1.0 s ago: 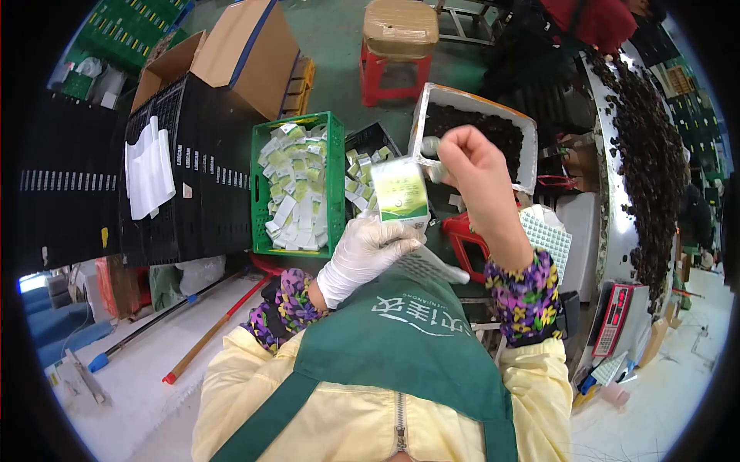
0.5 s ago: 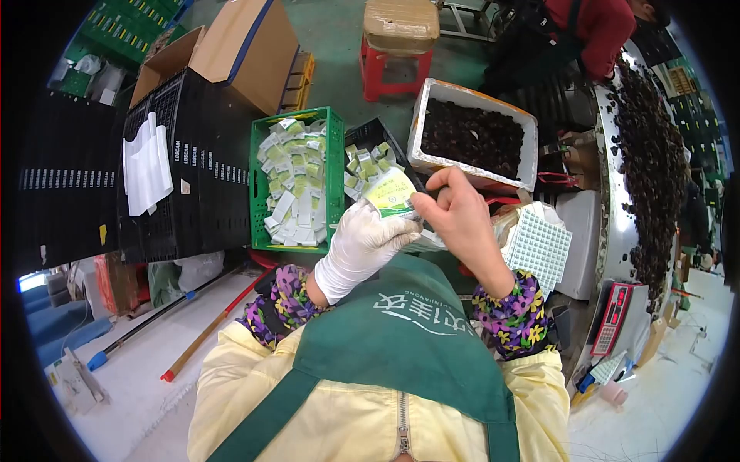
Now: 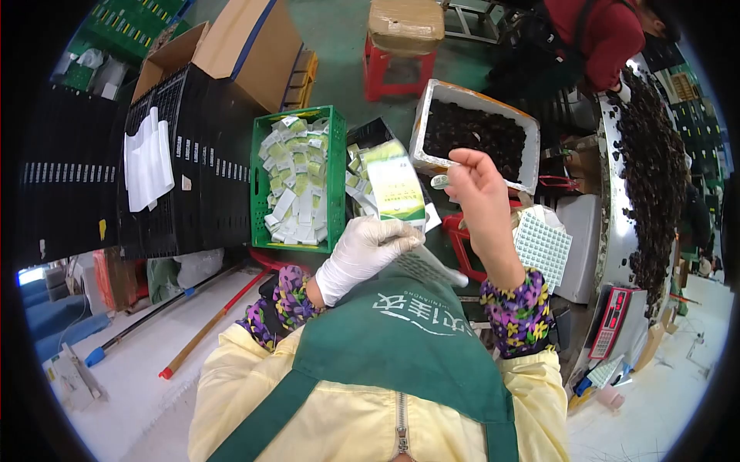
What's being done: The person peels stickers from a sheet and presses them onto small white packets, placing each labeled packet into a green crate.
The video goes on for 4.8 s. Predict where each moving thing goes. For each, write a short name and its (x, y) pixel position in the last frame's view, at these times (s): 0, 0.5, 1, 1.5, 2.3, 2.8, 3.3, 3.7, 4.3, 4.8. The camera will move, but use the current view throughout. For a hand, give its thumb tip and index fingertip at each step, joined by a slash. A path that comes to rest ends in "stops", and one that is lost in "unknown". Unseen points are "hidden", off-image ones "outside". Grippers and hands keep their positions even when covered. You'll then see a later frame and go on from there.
green and white label strip: (395, 187) (398, 196) (396, 198) (386, 191) (393, 189) (418, 179) (389, 188) (391, 194) (385, 197) (362, 171)
sheet of green stickers: (430, 267) (427, 251) (427, 258) (423, 247) (416, 252) (435, 278) (416, 250) (425, 251) (422, 259) (415, 222)
small oval green sticker: (439, 181) (433, 192) (427, 202) hidden hidden hidden hidden hidden hidden hidden
left hand: (415, 245)/(417, 238) (415, 237)/(417, 227) (408, 235)/(409, 230) (402, 225)/(403, 219) (406, 210)/(405, 206) (417, 250)/(422, 244) (408, 225)/(409, 219) (408, 226)/(410, 217) (402, 228)/(405, 225) (369, 170)/(370, 163)
right hand: (452, 165)/(450, 159) (433, 190)/(442, 180) (432, 193)/(433, 166) (439, 193)/(442, 180) (424, 209)/(431, 204) (439, 151)/(453, 125) (424, 199)/(425, 202) (423, 189)/(431, 182) (433, 198)/(427, 194) (483, 222)/(488, 220)

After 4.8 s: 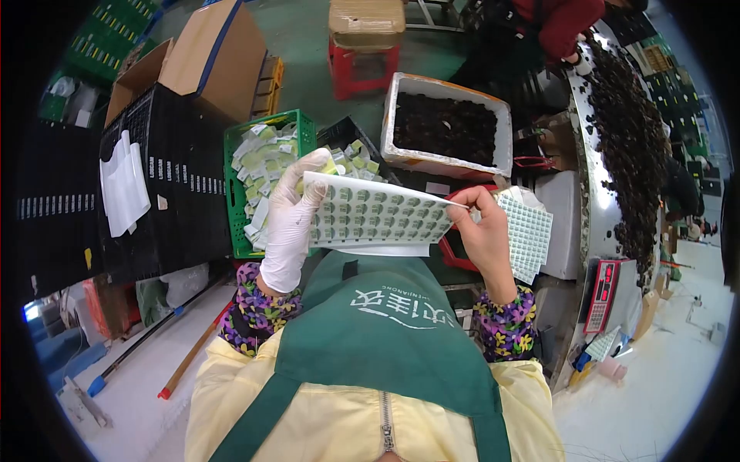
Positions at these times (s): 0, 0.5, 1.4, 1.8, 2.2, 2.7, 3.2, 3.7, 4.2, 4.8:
green and white label strip: (317, 170) (310, 169) (317, 171) (369, 190) (342, 186) (363, 198) (378, 170) (380, 175) (381, 173) (368, 184)
sheet of green stickers: (377, 215) (374, 219) (371, 214) (404, 263) (387, 210) (303, 231) (405, 227) (417, 261) (416, 272) (394, 218)
small oval green sticker: hidden hidden (451, 159) (354, 132) (382, 173) hidden hidden hidden hidden hidden
left hand: (323, 168)/(325, 161) (313, 179)/(315, 179) (336, 192)/(338, 190) (378, 244)/(382, 239) (366, 232)/(367, 220) (373, 244)/(384, 230) (378, 248)/(383, 238) (386, 249)/(391, 240) (385, 258)/(389, 250) (380, 224)/(382, 212)
right hand: (448, 207)/(454, 205) (440, 191)/(450, 183) (457, 158)/(456, 165) (362, 135)/(364, 142) (391, 169)/(392, 176) (386, 180)/(391, 187) (387, 134)/(384, 146) (388, 127)/(384, 138) (393, 118)/(392, 131) (389, 186)/(392, 170)

